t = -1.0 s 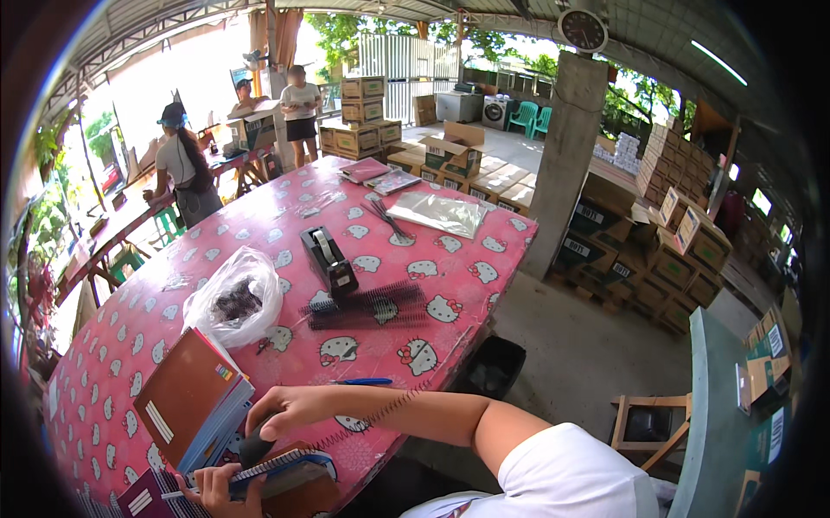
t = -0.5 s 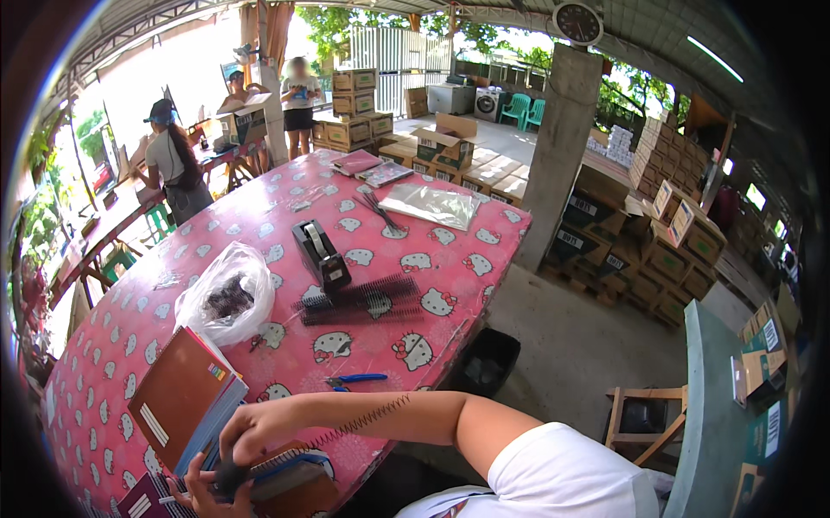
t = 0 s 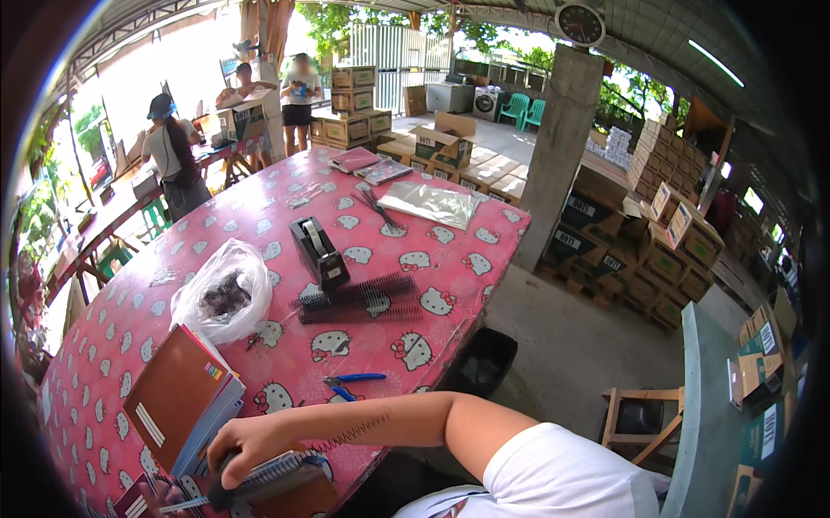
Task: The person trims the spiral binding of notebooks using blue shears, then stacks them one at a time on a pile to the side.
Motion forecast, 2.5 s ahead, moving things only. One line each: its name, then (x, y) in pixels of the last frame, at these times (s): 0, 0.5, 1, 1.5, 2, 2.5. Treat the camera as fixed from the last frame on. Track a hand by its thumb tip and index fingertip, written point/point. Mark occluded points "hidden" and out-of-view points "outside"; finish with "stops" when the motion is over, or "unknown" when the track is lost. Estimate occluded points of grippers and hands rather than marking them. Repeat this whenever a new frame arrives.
blue spiral notebook: (259, 484) (261, 487) (254, 486) (254, 480) (264, 462) (240, 468)
black rubber grip pad: (222, 490) (211, 477) (190, 475) (178, 497) (327, 356) (327, 357)
black spiral binding coil: (301, 453) (274, 482) (271, 488) (249, 475) (257, 446) (233, 450)
left hand: (157, 506)/(143, 485) (170, 499)/(154, 482) (175, 514)/(157, 497) (184, 504)/(163, 493) (256, 496)/(243, 495) (235, 515)/(215, 512)
right hand: (231, 486)/(228, 478) (225, 490)/(222, 477) (195, 481)/(200, 471) (177, 481)/(182, 481) (340, 374)/(336, 344) (366, 397)/(362, 383)

